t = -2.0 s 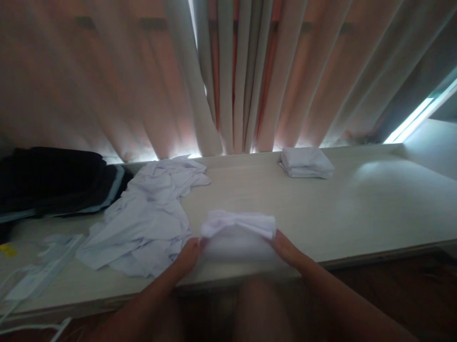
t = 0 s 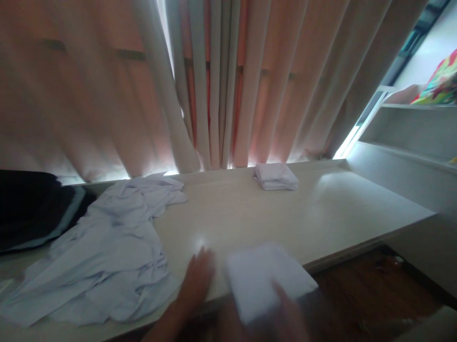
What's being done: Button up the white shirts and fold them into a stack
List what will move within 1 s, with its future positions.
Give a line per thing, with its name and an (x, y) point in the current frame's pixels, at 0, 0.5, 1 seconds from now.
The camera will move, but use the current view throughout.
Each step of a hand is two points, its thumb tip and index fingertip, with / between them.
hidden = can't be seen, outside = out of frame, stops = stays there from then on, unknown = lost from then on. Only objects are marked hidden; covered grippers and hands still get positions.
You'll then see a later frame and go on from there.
folded white shirt: (266, 278) (274, 156) (270, 168)
left hand: (211, 271)/(217, 256) (206, 268)/(210, 252) (206, 271)/(208, 256)
right hand: (274, 292)/(271, 277) (279, 161)/(280, 158) (270, 169)/(274, 170)

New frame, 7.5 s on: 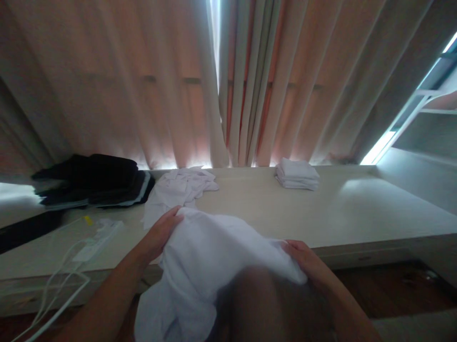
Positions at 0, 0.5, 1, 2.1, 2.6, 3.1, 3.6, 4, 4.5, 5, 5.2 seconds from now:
loose white collared shirt: (207, 258) (199, 241) (216, 266) (230, 271) (229, 269) (225, 268) (202, 280) (189, 280) (194, 276) (188, 274) (186, 276)
left hand: (184, 214)/(189, 212) (173, 204)/(178, 199) (202, 265)/(205, 252) (205, 239)/(215, 236) (202, 235)/(207, 230) (213, 225)/(211, 217) (208, 266)/(206, 249) (184, 247)/(193, 241) (183, 207)/(184, 205) (157, 200)/(159, 199) (147, 201)/(148, 200)
right hand: (280, 243)/(279, 256) (291, 213)/(283, 218) (255, 228)/(258, 238) (261, 250)/(265, 260) (275, 252)/(263, 246) (257, 248)/(245, 232) (208, 251)/(204, 234) (202, 236)/(196, 230) (216, 253)/(210, 232) (206, 253)/(206, 241) (207, 251)/(211, 250)

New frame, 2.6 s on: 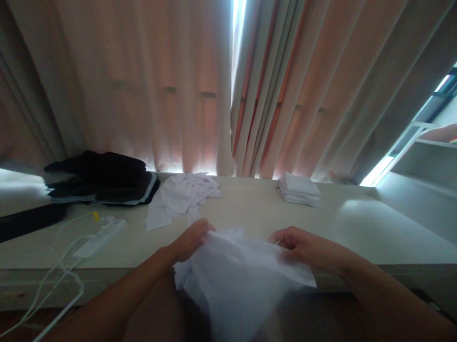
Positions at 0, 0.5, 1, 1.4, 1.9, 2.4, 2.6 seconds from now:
loose white collared shirt: (236, 276) (233, 274) (211, 284) (202, 281) (204, 279) (198, 277) (195, 279)
left hand: (210, 240)/(214, 236) (220, 231)/(219, 223) (216, 271)/(215, 254) (197, 249)/(206, 244) (202, 211)/(202, 209) (183, 202)/(182, 201) (173, 202)/(172, 201)
right hand: (283, 262)/(271, 255) (270, 255)/(257, 240) (218, 255)/(214, 240) (216, 240)/(209, 234) (222, 260)/(217, 238) (210, 259)/(210, 247) (212, 257)/(215, 257)

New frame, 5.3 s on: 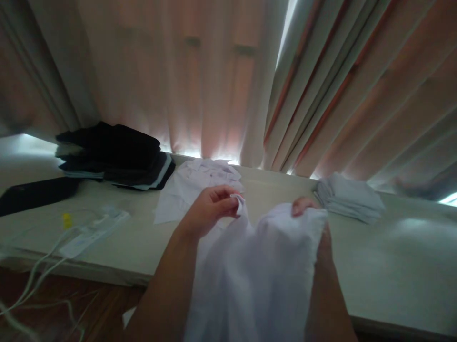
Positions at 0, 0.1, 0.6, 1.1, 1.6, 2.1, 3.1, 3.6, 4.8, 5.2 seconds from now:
loose white collared shirt: (250, 277) (237, 262) (230, 264) (229, 269) (229, 270) stops
left hand: (238, 200)/(240, 201) (241, 209)/(239, 212) (240, 223)/(237, 222) (239, 222)/(237, 226) (240, 225)/(239, 230) (240, 223)/(238, 230) (241, 223)/(239, 230) (240, 223)/(240, 230) (242, 222)/(239, 231) (244, 225)/(240, 232)

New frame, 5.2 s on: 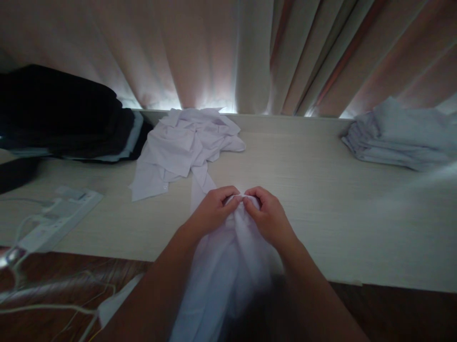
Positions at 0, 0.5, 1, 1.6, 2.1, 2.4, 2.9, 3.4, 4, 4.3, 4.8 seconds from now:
left hand: (242, 196)/(238, 206) (239, 193)/(236, 204) (241, 194)/(242, 203) (240, 196)/(238, 206) (240, 195)/(235, 206) (240, 194)/(239, 206) (241, 194)/(236, 205) (244, 194)/(240, 203) (247, 196)/(243, 205) (243, 193)/(239, 204) (245, 210)/(232, 224)
right hand: (245, 199)/(243, 199) (244, 198)/(242, 198) (246, 199)/(244, 197) (246, 201)/(243, 201) (246, 201)/(240, 202) (245, 201)/(240, 201) (243, 196)/(238, 197) (248, 195)/(243, 198) (248, 198)/(244, 199) (249, 197)/(246, 199) (255, 214)/(253, 221)

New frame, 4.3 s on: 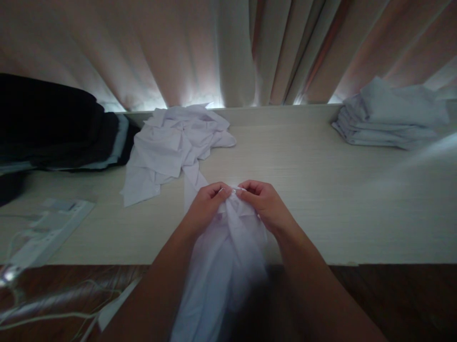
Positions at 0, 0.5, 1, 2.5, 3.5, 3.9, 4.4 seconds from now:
loose white collared shirt: (220, 256) (214, 267) (212, 265) (214, 257) (207, 259) (208, 257) (205, 261)
left hand: (231, 188)/(230, 200) (234, 205)/(223, 220) (228, 199)/(227, 214) (218, 208)/(220, 209) (222, 204)/(215, 218) (225, 204)/(222, 208) (228, 210)/(223, 208)
right hand: (238, 191)/(236, 194) (244, 208)/(243, 214) (245, 202)/(247, 208) (249, 206)/(266, 223) (246, 231)/(254, 228) (237, 218)/(249, 225) (228, 207)/(232, 217)

